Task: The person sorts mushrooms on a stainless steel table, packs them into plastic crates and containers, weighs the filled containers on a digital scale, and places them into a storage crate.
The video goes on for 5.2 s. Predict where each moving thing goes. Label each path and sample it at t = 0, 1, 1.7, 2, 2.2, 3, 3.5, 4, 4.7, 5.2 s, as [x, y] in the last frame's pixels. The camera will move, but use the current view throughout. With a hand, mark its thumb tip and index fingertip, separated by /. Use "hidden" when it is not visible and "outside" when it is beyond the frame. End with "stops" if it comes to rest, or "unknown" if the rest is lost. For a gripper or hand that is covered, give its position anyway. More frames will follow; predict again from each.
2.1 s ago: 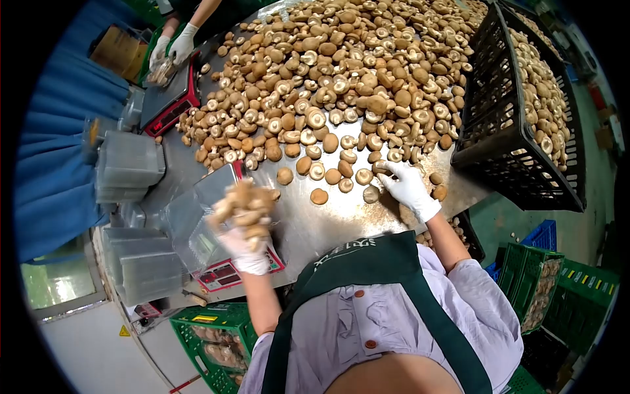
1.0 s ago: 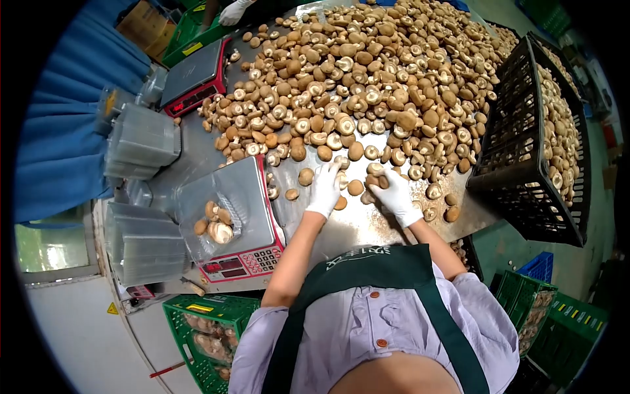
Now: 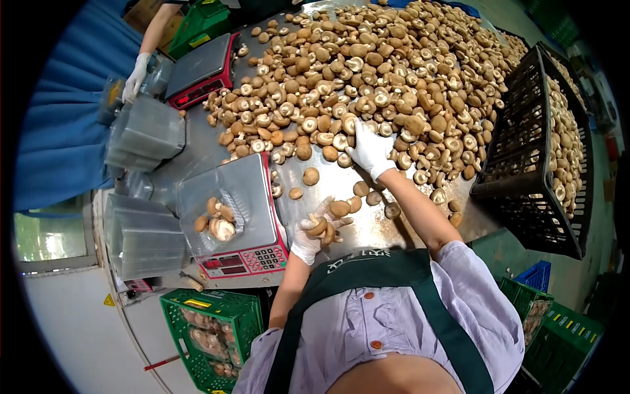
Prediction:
handful of brown mushrooms: [328, 223] [340, 217] [238, 219] [213, 216] stops
brown shiitake mushroom: hidden hidden hidden hidden hidden hidden hidden [357, 143] [274, 188] [171, 237]
left hand: [305, 221]/[332, 196] [315, 212]/[343, 200] [238, 235]/[228, 203] [220, 226]/[196, 209] [220, 226]/[190, 211] [329, 196]/[319, 182] [337, 198]/[329, 182] [334, 196]/[328, 182] [318, 213]/[311, 202] [271, 262]/[263, 248]
right hand: [349, 146]/[356, 119] [372, 178]/[372, 159] [384, 165]/[388, 152] [389, 155]/[390, 148] [384, 142]/[390, 127] [392, 137]/[383, 134] [349, 125]/[350, 110] [356, 152]/[357, 138] [273, 196]/[267, 183] [172, 246]/[160, 237]

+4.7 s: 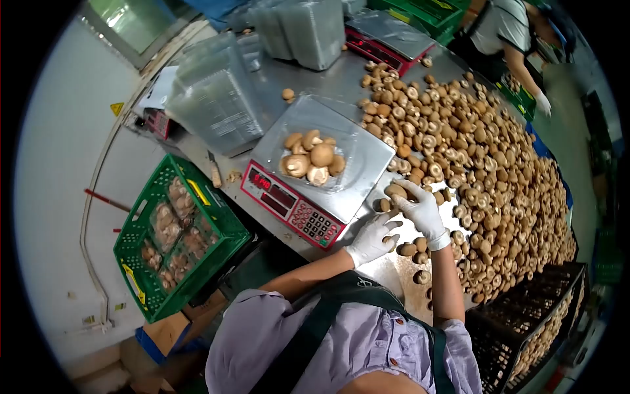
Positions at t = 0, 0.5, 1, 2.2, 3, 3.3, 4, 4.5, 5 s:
clear plastic clamshell container: [316, 155] [316, 155] [316, 155] [316, 152] [319, 157] [321, 162] [283, 208] [198, 199] [154, 240]
handful of brown mushrooms: [318, 155] [318, 155] [318, 155] [318, 155] [318, 159] [319, 163] [276, 211] [191, 202] [155, 240]
brown shiitake mushroom: [396, 192] [278, 132] [281, 138] [281, 138] [285, 138] [285, 140] hidden hidden hidden
brown shiitake mushroom: hidden hidden [406, 158] [334, 141] [337, 146] [339, 149] hidden hidden hidden
left hand: [397, 237]/[401, 225] [345, 241]/[349, 224] [223, 177]/[229, 168] [278, 103]/[282, 97] [270, 161]/[271, 146] [267, 166]/[269, 162] [236, 191]/[229, 178] [170, 218]/[182, 199] [143, 242]/[146, 244]
right hand: [394, 198]/[394, 183] [272, 140]/[271, 122] [427, 145]/[410, 137] [409, 166]/[420, 156] [339, 183]/[347, 181] [335, 193]/[340, 189] [307, 197]/[303, 195] [221, 231]/[217, 224] [236, 234]/[233, 230]

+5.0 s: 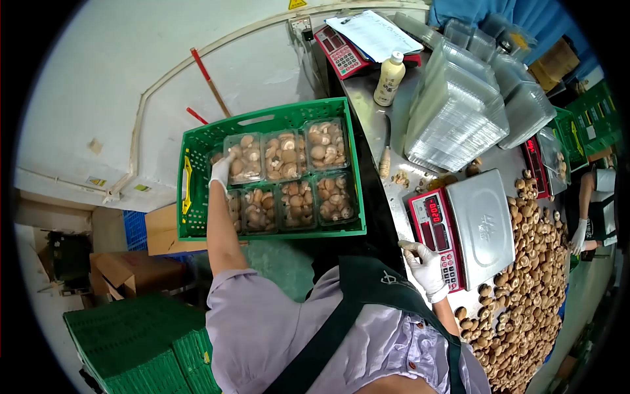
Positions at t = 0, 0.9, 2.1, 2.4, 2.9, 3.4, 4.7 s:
clear plastic clamshell container: hidden hidden [559, 170] [494, 232] stops
left hand: [235, 153]/[231, 156] [472, 113]/[482, 102] [531, 177]/[531, 175] [474, 236]/[478, 235] [493, 310]/[497, 309] [476, 346]/[494, 341] [474, 318]/[487, 313]
right hand: [406, 251]/[406, 247] [440, 272]/[440, 268] [456, 320]/[454, 314] [457, 330]/[458, 324] [486, 360]/[489, 360] [499, 356]/[499, 365] [488, 318]/[499, 315]

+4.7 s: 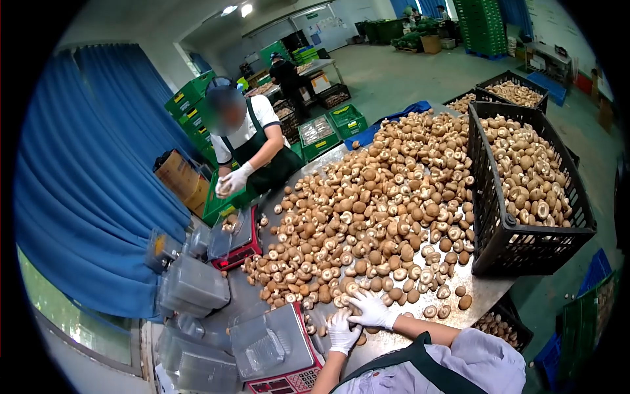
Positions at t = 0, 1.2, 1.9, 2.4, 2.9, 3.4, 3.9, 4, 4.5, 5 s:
brown shiitake mushroom: hidden [405, 286] [420, 270] [518, 300] hidden hidden hidden hidden hidden hidden
left hand: [360, 324]/[351, 312] [349, 332]/[344, 321] [356, 322]/[347, 308] [360, 319]/[354, 306] [358, 320]/[352, 306] [357, 321]/[349, 307] [354, 320]/[348, 308] [354, 320]/[348, 308] [354, 311]/[343, 299] [377, 292]/[371, 277]
right hand: [348, 319]/[349, 297] [405, 290]/[404, 281] [416, 272]/[419, 263] [520, 298]/[522, 295] [492, 292]/[496, 288] [427, 282]/[425, 265] [413, 271]/[415, 255] [398, 275]/[399, 262] [414, 258]/[409, 256] [400, 235]/[400, 219]

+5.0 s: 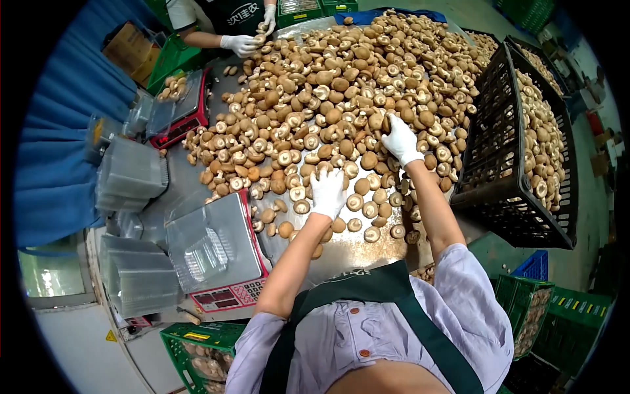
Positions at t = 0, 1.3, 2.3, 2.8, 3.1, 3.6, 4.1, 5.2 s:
handful of brown mushrooms: hidden [335, 228] [345, 225] [334, 228] [332, 229] [185, 257] [199, 253] [198, 254]
brown shiitake mushroom: hidden hidden hidden hidden hidden [428, 189] [473, 234] hidden
left hand: [342, 192]/[339, 172] [320, 213]/[327, 227] [329, 211]/[347, 208] [308, 214]/[329, 206] [308, 219]/[332, 215] [193, 252]/[172, 241] [216, 236]/[205, 225] [354, 196]/[355, 181]
right hand: [386, 132]/[390, 115] [357, 172]/[361, 155] [356, 189]/[350, 169] [364, 126]/[355, 113] [364, 128]/[370, 119] [434, 189]/[424, 180] [477, 232]/[470, 229] [390, 155]/[393, 142]

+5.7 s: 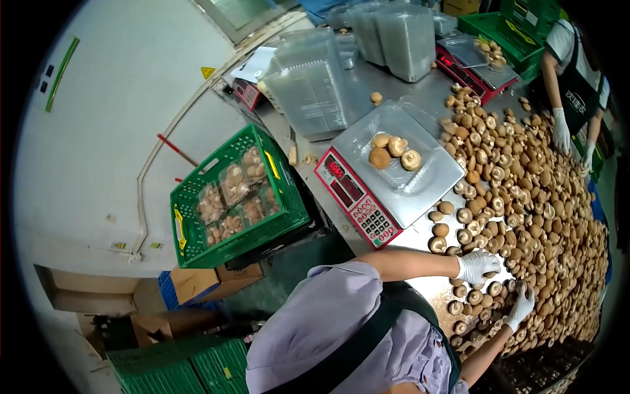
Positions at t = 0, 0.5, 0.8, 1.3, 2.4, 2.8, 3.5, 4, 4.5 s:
handful of brown mushrooms: hidden hidden hidden hidden [482, 287] [465, 288] [474, 293] [463, 263] [376, 122]
brown shiitake mushroom: hidden hidden hidden hidden hidden hidden [539, 277] [526, 259] [434, 141]
left hand: [484, 280]/[494, 273] [499, 238]/[499, 238] [491, 257]/[501, 253] [485, 274]/[494, 274] [490, 262]/[494, 285] [481, 270]/[483, 287] [481, 283]/[488, 292] [474, 242]/[484, 249] [377, 112]/[380, 96]
right hand: [524, 286]/[526, 284] [528, 316]/[539, 311] [530, 293]/[537, 292] [524, 295]/[527, 292] [494, 295]/[511, 279] [541, 300]/[550, 303] [529, 283]/[547, 272] [518, 268]/[531, 253] [418, 161]/[439, 133]

